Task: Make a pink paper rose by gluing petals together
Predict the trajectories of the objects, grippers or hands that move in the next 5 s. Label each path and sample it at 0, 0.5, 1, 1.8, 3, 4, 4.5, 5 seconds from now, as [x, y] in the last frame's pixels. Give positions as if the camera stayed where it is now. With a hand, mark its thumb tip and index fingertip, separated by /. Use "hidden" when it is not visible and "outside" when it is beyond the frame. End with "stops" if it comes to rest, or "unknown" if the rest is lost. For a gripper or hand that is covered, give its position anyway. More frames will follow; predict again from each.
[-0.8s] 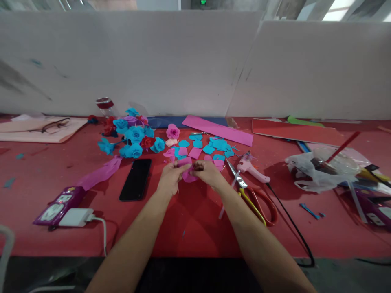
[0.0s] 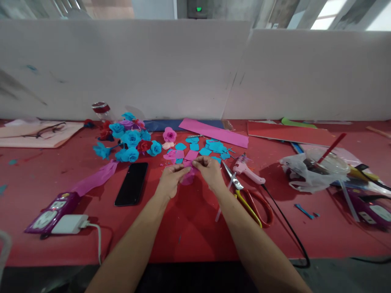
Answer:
pink paper rose: [171, 155] [165, 155] [162, 154] [160, 155] hidden [169, 154] [171, 154] [163, 151]
pink paper petal: [188, 164] [188, 164] [187, 165] [186, 165] hidden [180, 164] [179, 165] [173, 175]
right hand: [193, 160]/[194, 163] [191, 167]/[190, 160] [193, 160]/[190, 159] [187, 165]/[189, 167] [197, 169]/[194, 164] [184, 170]/[182, 171] [184, 168]/[181, 169] [193, 164]/[194, 168]

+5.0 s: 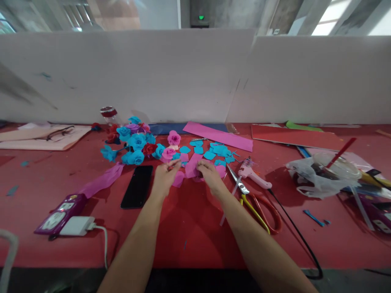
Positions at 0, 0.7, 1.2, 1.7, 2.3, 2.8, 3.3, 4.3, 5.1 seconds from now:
pink paper rose: [169, 154] [115, 163] [137, 170] [156, 176] [173, 182] [174, 181] [173, 180] [175, 178] [176, 178]
pink hot glue gun: [251, 173] [251, 173] [251, 173] [251, 173] [250, 173] [262, 168] [301, 164] [220, 200] [223, 198]
pink paper petal: [178, 178] [141, 171] [162, 177] [182, 183] [201, 189] [198, 194] [204, 193] [200, 191] [200, 191]
left hand: [182, 165]/[180, 160] [144, 171]/[135, 176] unknown
right hand: [199, 168]/[199, 171] [171, 175]/[168, 171] [152, 176]/[150, 176] [174, 173]/[175, 166] [260, 186]/[258, 176] [264, 177]/[265, 171] [283, 176]/[306, 193] [221, 207]/[225, 218] [224, 203]/[231, 214]

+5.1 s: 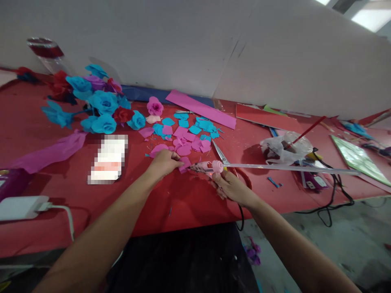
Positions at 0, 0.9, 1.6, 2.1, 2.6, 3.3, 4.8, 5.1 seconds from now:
pink paper rose: [159, 151] [159, 151] [156, 129] [174, 120] [177, 124] [188, 128] [193, 129] [193, 129]
pink hot glue gun: [210, 168] [207, 188] [242, 145] [244, 150] stops
pink paper petal: [185, 164] [184, 165] [173, 144] [190, 146] [190, 132] [200, 131] hidden hidden
left hand: [183, 165]/[181, 164] [184, 164]/[180, 164] [177, 143]/[173, 144] [192, 146]/[188, 143] [182, 132]/[180, 133] [187, 137]/[185, 142] stops
right hand: [210, 173]/[215, 182] [216, 193]/[216, 188] [243, 152]/[245, 146] [206, 140]/[201, 133] [201, 131]/[197, 137] [206, 126]/[204, 137] [204, 127]/[201, 138] [205, 126]/[197, 131]

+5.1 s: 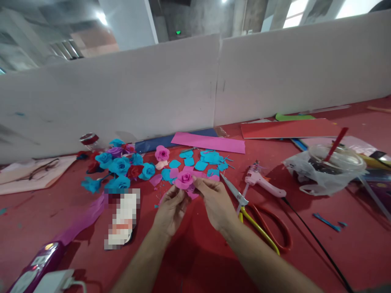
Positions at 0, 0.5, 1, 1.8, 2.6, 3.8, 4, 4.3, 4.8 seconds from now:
right hand: [194, 177]/[188, 184] [193, 179]/[186, 182] [194, 179]/[186, 183] [189, 187]/[186, 185] [188, 190]/[184, 184] [185, 189]/[186, 185] [186, 191]/[187, 185] [186, 192]/[189, 183] [190, 184]/[191, 189]

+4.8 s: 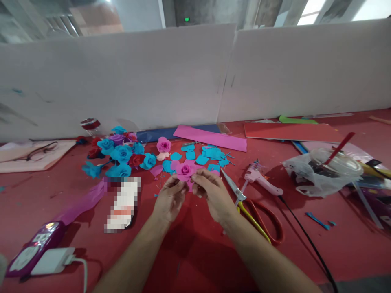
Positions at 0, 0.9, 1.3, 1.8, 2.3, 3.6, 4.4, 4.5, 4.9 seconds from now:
pink paper rose: [186, 170] [187, 182] [192, 174] [197, 180] [198, 181] [185, 184] [190, 167] stops
left hand: [186, 181]/[181, 179] [185, 185]/[181, 179] [186, 182]/[184, 178] [189, 188]/[188, 185] [189, 189]/[189, 185] [185, 185]/[183, 181] [187, 180]/[182, 176] stops
right hand: [194, 175]/[195, 180] [212, 164]/[195, 173] [188, 188]/[188, 178] [190, 193]/[191, 181] [193, 192]/[194, 177] [195, 178]/[194, 177] [190, 179]/[190, 176] stops

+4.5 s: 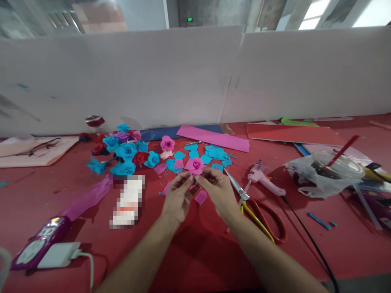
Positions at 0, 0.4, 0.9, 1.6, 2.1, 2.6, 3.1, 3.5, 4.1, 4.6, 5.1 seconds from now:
pink paper rose: [195, 166] [197, 166] [198, 166] [196, 167] [195, 168] [194, 168] [193, 173] [191, 180] [190, 181] [188, 187] [185, 187]
left hand: [193, 178]/[189, 175] [194, 178]/[190, 176] [195, 179]/[191, 177] [196, 179]/[192, 178] [191, 177]/[189, 179] [190, 177]/[189, 180] [190, 177]/[190, 174] [191, 184]/[188, 175] [190, 186]/[188, 182] [177, 176]/[182, 178] [160, 166]/[164, 158]
right hand: [197, 176]/[196, 174] [197, 176]/[198, 174] [199, 175]/[199, 175] [197, 177]/[198, 175] [196, 177]/[196, 176] [197, 179]/[198, 179] [192, 183]/[194, 180] [193, 183]/[190, 183] [194, 183]/[189, 186] [197, 184]/[192, 191] [195, 185]/[189, 192]

